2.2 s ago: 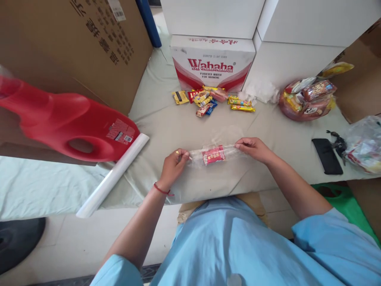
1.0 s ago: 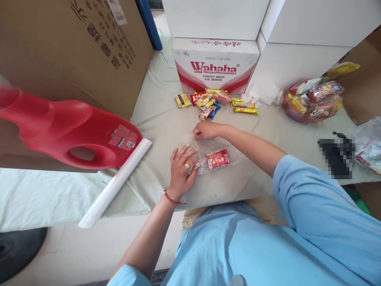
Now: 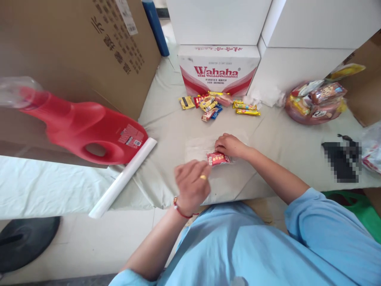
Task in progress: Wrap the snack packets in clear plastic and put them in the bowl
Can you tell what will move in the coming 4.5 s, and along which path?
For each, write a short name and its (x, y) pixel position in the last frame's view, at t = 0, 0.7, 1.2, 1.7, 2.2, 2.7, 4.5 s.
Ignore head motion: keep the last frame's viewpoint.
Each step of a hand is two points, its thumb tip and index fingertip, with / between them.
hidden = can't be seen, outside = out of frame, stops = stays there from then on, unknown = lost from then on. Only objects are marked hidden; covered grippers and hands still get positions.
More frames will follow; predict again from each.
red snack packet: (218, 159) (222, 156) (215, 161) (215, 162) (221, 157) (220, 159) (303, 101)
clear plastic sheet: (201, 150) (208, 146) (205, 157) (207, 160) (229, 155) (231, 157) (300, 103)
left hand: (201, 170)/(210, 164) (216, 163)/(222, 155) (198, 169)/(207, 165) (202, 160)/(198, 161) (220, 169)/(223, 159) (221, 168)/(223, 157) (198, 185)/(201, 179)
right hand: (217, 149)/(216, 151) (210, 139)/(210, 137) (218, 163)/(210, 163) (218, 162)/(213, 163) (237, 141)/(235, 137) (246, 146)/(248, 150) (303, 111)/(300, 101)

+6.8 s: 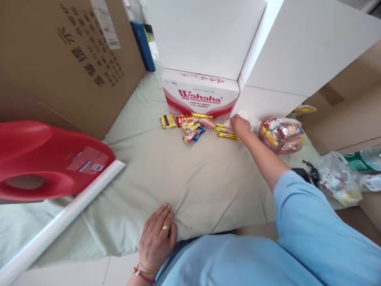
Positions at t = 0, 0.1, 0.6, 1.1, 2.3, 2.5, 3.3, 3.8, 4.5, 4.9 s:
clear plastic sheet: (230, 123) (227, 122) (216, 179) (203, 178) (210, 184) (212, 185) (212, 181) (205, 185) (202, 173) (210, 173)
folded white plastic piece: hidden (227, 121) (226, 144) stops
folded white plastic piece: hidden (227, 123) (218, 178) (238, 161) stops
left hand: (169, 221)/(174, 214) (169, 221)/(173, 215) (215, 187)/(210, 186) (198, 188)/(194, 188) (189, 192)/(186, 194) (207, 196)/(203, 194) (195, 185)/(193, 188) (171, 180)/(167, 183) (212, 197)/(213, 201) (225, 196)/(222, 200)
right hand: (230, 123)/(228, 124) (231, 121)/(230, 123) (221, 185)/(225, 186) (246, 168)/(246, 166) (224, 190)/(225, 192) (218, 196)/(218, 198) (231, 184)/(232, 187) (239, 186)/(242, 190) (226, 202)/(223, 203) (234, 197)/(226, 196)

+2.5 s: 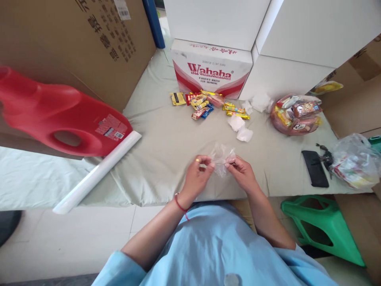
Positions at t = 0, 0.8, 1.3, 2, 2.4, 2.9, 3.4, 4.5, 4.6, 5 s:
clear plastic sheet: (220, 157) (220, 154) (213, 158) (211, 145) (218, 148) (215, 157) (208, 161) (207, 169) stops
folded white plastic piece: (236, 122) (236, 122) (236, 122) (236, 122) (236, 122) (236, 122) (236, 122) (236, 122) (233, 122) (243, 107)
folded white plastic piece: (245, 135) (245, 135) (245, 135) (245, 135) (245, 135) (245, 135) (245, 135) (250, 124) (239, 122) (246, 111)
left hand: (214, 163)/(211, 163) (204, 153)/(202, 157) (183, 148)/(179, 152) (219, 164)/(220, 168) (231, 167)/(229, 171) (190, 164)/(185, 166) (176, 153)/(176, 150) (197, 158)/(200, 147) stops
right hand: (225, 165)/(225, 168) (238, 156)/(239, 160) (246, 159)/(249, 164) (232, 171)/(229, 172) (240, 168)/(232, 168) (240, 161)/(240, 165) (234, 167)/(234, 171) (248, 127)/(249, 131) (239, 125)/(241, 128) (246, 117)/(250, 117)

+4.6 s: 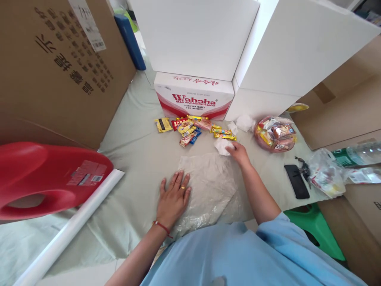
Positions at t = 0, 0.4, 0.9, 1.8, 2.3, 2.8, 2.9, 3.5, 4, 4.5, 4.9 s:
folded white plastic piece: (222, 146) (231, 133) (232, 127) hidden hidden hidden hidden hidden hidden hidden hidden
folded white plastic piece: (228, 148) (233, 138) (235, 132) hidden hidden hidden hidden hidden hidden hidden hidden
pink snack packet: (204, 125) (204, 125) (203, 143) (202, 185) (203, 184) (204, 187) (204, 187) (204, 187) (204, 187) (202, 187) (196, 189)
pink snack packet: hidden hidden hidden (202, 128) (202, 128) (204, 125) (210, 127) (202, 183) (204, 184) (201, 182) (195, 187)
right hand: (227, 148)/(230, 150) (233, 141)/(237, 140) unknown

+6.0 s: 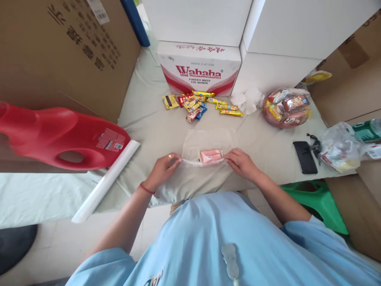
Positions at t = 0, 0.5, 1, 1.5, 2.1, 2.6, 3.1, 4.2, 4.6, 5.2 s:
clear plastic sheet: (204, 150) (202, 147) (199, 148) (200, 145) (207, 148) (195, 152) (196, 155) (202, 159) (220, 158) (220, 160)
left hand: (182, 160)/(182, 161) (185, 154)/(182, 145) (194, 151)/(193, 151) (187, 155)/(188, 148) (209, 163)/(211, 158) (204, 166)/(210, 164) (185, 149)/(187, 137) (192, 158)/(193, 157) (209, 164)/(214, 159) (210, 168)/(215, 156)
right hand: (226, 160)/(221, 160) (226, 147)/(223, 149) (208, 149)/(207, 150) (207, 150)/(208, 155) (210, 137)/(210, 131) (205, 159)/(200, 157) (209, 163)/(200, 162) (214, 173)/(203, 167) (222, 181)/(214, 180) (232, 165)/(233, 165)

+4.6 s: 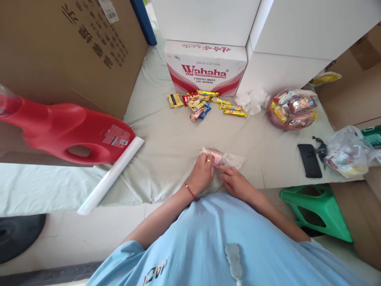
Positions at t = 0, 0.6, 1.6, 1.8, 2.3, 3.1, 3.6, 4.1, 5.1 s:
clear plastic sheet: (222, 158) (222, 160) (205, 152) (214, 146) (221, 153) (260, 123) stops
pink snack packet: (216, 160) (216, 158) (205, 153) (215, 148) (221, 156) (260, 125) stops
pink snack packet: (216, 156) (215, 154) (205, 150) (214, 145) (221, 152) (261, 122) stops
red bowl of snacks: (292, 110) (292, 110) (292, 110) (292, 110) (292, 110) (292, 110) (292, 109) (314, 111) (317, 93)
left hand: (211, 164)/(216, 159) (212, 168)/(217, 156) (190, 172)/(197, 172) (194, 166)/(197, 162) (223, 157)/(219, 154) (183, 174)/(182, 167) (183, 177)/(186, 172) stops
right hand: (223, 181)/(215, 180) (234, 166)/(235, 166) (205, 158)/(207, 152) (212, 149)/(214, 151) (222, 161)/(221, 154) (265, 122)/(264, 124) (273, 122)/(277, 118) (301, 124)/(302, 124) (306, 105)/(307, 104)

